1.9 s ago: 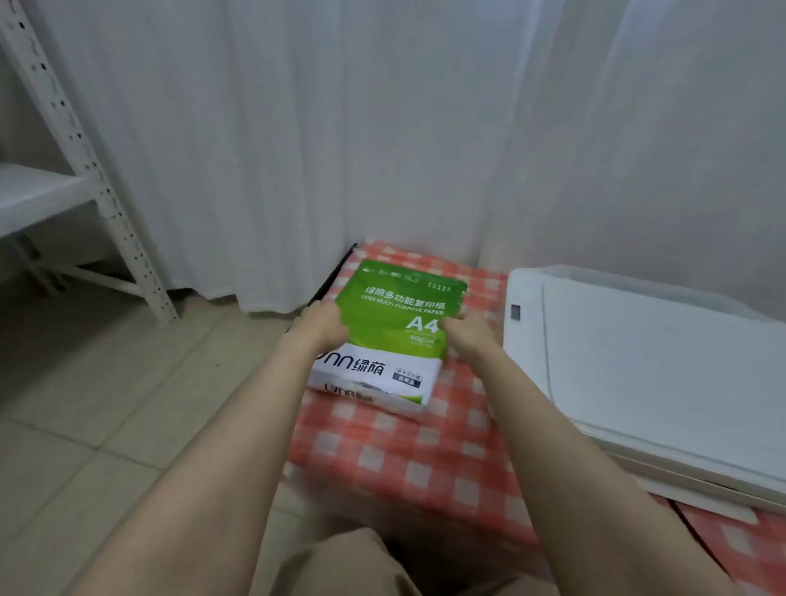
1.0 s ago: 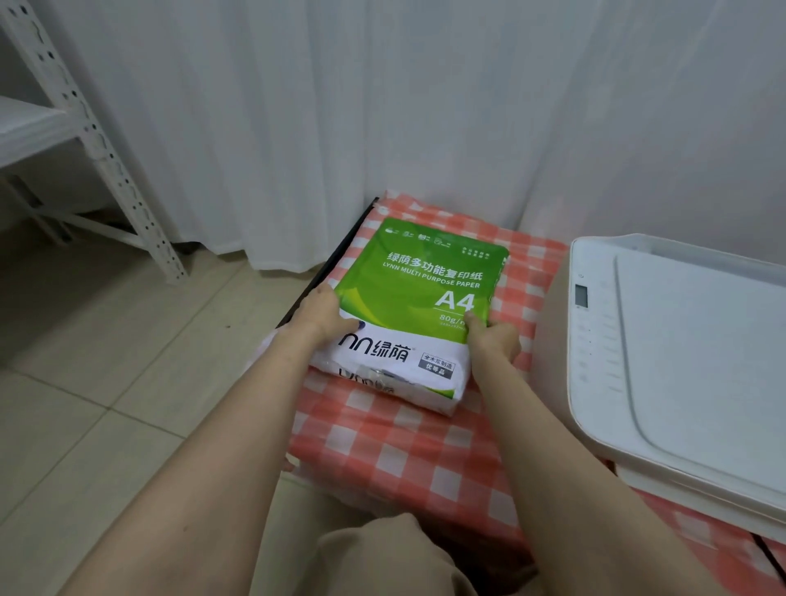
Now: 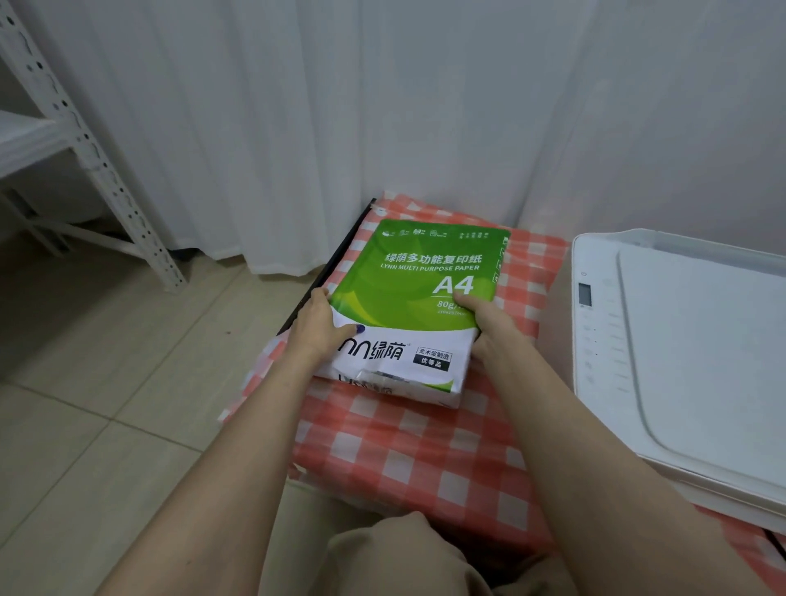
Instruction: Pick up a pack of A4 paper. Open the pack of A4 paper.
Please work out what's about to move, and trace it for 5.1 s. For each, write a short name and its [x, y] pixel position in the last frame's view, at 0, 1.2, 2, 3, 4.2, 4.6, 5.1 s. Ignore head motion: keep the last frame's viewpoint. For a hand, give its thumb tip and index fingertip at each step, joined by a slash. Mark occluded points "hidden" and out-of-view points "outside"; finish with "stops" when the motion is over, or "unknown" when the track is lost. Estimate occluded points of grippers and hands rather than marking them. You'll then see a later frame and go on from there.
green and white A4 paper pack: [411, 305] [466, 346] [643, 492] [704, 560] [486, 479] [491, 502] [484, 407]
left hand: [361, 326]/[325, 292] [382, 335]/[367, 311] [480, 285]/[477, 271] [512, 228]/[497, 263] [526, 225]/[389, 249] [494, 261]/[285, 117] [529, 238]/[484, 195]
right hand: [440, 303]/[447, 302] [570, 423]/[580, 343] [754, 508]/[768, 459] outside [603, 341]/[557, 346] [568, 346]/[523, 338] [617, 226]/[564, 240]

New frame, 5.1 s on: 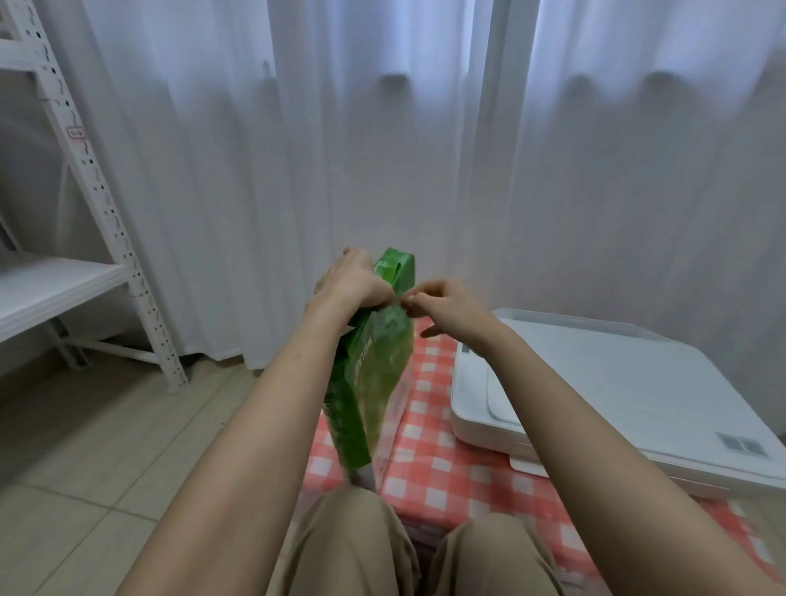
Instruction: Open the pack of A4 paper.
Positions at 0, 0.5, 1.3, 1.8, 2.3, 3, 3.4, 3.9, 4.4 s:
green and white A4 paper pack: [373, 375] [369, 380] [368, 388] stops
left hand: [382, 304]/[368, 290] [371, 320]/[389, 282] [382, 333]/[399, 300] [424, 314]/[416, 295] [418, 313]/[412, 292] [418, 318]/[409, 289] [405, 328]/[411, 358] [401, 311]/[419, 324] [393, 314]/[416, 325]
right hand: [408, 297]/[397, 304] [422, 290]/[431, 272] [419, 331]/[426, 304] [433, 326]/[430, 307] [438, 304]/[427, 309] [413, 298]/[408, 292] [415, 293]/[411, 286] [416, 290]/[409, 289] [395, 297]/[393, 293]

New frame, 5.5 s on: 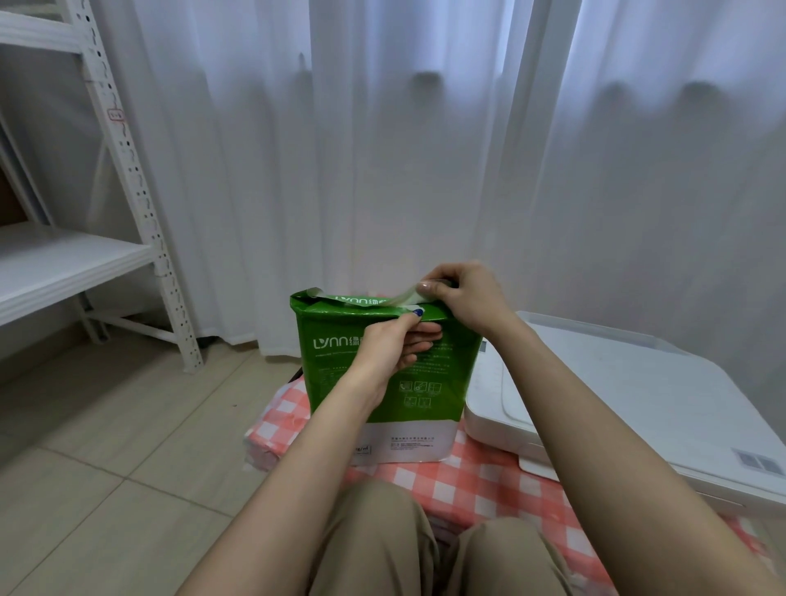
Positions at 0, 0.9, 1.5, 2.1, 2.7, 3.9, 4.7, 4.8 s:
left hand: [420, 312]/[442, 326] [420, 314]/[441, 329] [395, 310]/[423, 330] [401, 313]/[424, 334] [400, 314]/[427, 333] [362, 309]/[394, 328] [350, 279]/[345, 284] [352, 287]/[348, 300]
right hand: [419, 281]/[417, 284] [414, 279]/[414, 284] [414, 303]/[411, 292] [410, 293]/[405, 292] [411, 288]/[407, 286] [382, 275]/[384, 277] [437, 279]/[452, 304] [432, 277]/[452, 300]

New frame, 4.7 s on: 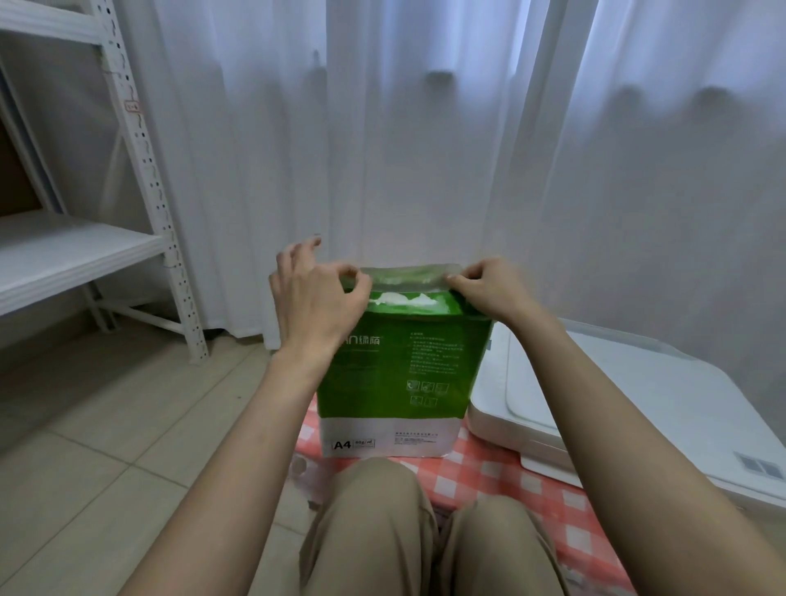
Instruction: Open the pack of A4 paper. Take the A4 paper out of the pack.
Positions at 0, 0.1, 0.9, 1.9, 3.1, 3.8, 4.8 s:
left hand: [362, 271]/[356, 276] [363, 279]/[359, 292] [330, 283]/[362, 272] [343, 290]/[357, 280] [370, 323]/[375, 301] stops
right hand: [447, 275]/[460, 300] [442, 272]/[461, 295] [442, 282]/[453, 281] [485, 289]/[471, 284] [402, 321]/[406, 315] [412, 309]/[411, 311] [413, 310]/[415, 309]

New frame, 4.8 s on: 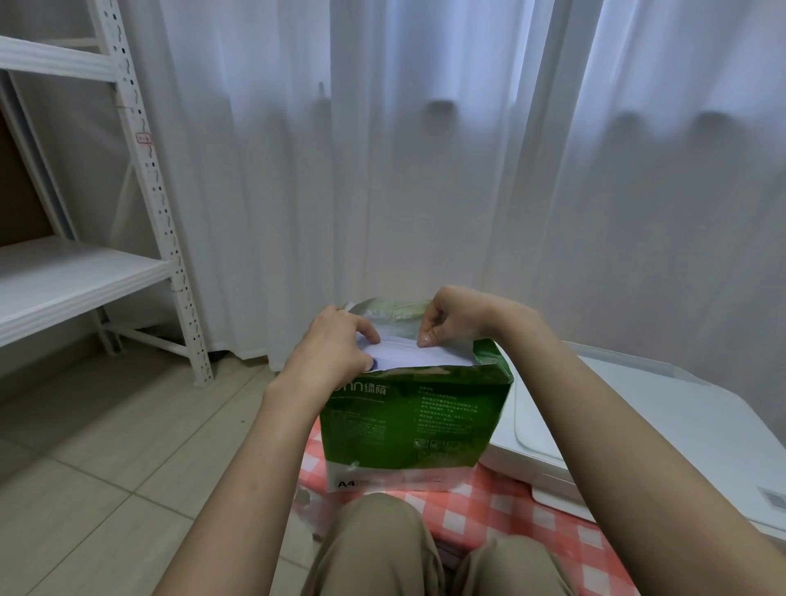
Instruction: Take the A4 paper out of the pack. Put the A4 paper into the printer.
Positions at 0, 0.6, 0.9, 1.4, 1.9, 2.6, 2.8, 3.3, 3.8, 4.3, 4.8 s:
green and white A4 paper pack: [409, 412] [410, 414] [406, 408] [401, 402] stops
white A4 paper sheets: hidden hidden [399, 337] [401, 294] [437, 215] [555, 204] [570, 203] [610, 327] [587, 406] [596, 420] [596, 420]
left hand: [377, 357]/[381, 334] [377, 357]/[385, 333] [371, 352]/[372, 329] [364, 333]/[356, 321] [358, 321]/[355, 318] [361, 322]/[354, 306] [361, 324]/[350, 307] [361, 325]/[346, 305] [362, 324]/[351, 313] [348, 324]/[353, 316] [361, 311]/[321, 289]
right hand: [417, 341]/[419, 339] [423, 347]/[420, 343] [421, 340]/[423, 338] [427, 238]/[422, 237] [520, 122]/[513, 122] [726, 153]/[721, 152] [731, 232]/[726, 236] [704, 384]/[697, 389] [689, 431]/[679, 448] [544, 319]/[556, 311] [461, 327]/[477, 319]

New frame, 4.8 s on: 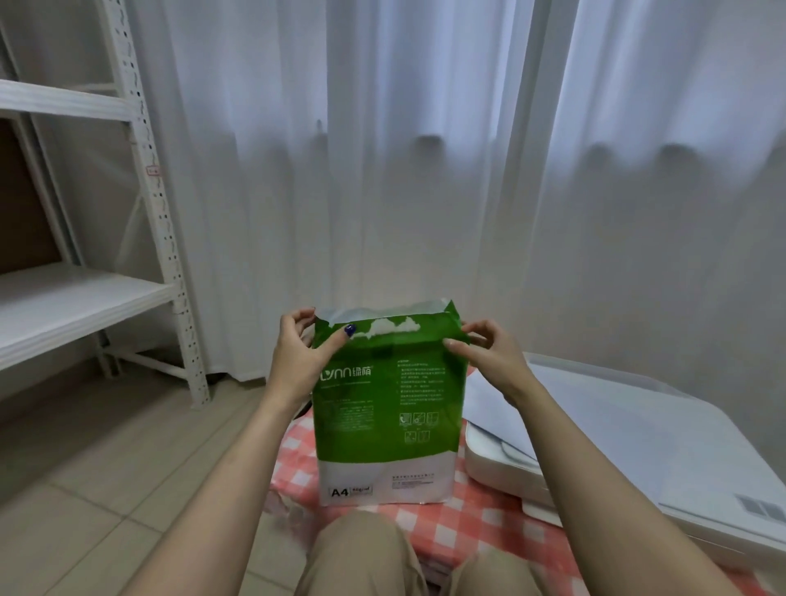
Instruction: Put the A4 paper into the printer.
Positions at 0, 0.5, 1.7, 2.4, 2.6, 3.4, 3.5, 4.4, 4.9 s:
left hand: [351, 326]/[315, 307] [348, 348]/[333, 332] [341, 338]/[337, 339] [323, 323]/[326, 311] [327, 322]/[330, 313] [327, 322]/[331, 316] [327, 320]/[332, 311] [347, 336]/[345, 326] [328, 321]/[342, 326]
right hand: [446, 341]/[460, 334] [443, 338]/[452, 336] [445, 342]/[462, 341] [445, 344]/[465, 343] [445, 343]/[465, 341] [455, 318]/[450, 321] [453, 318]/[445, 332] [436, 323]/[437, 327] [461, 316]/[442, 317]

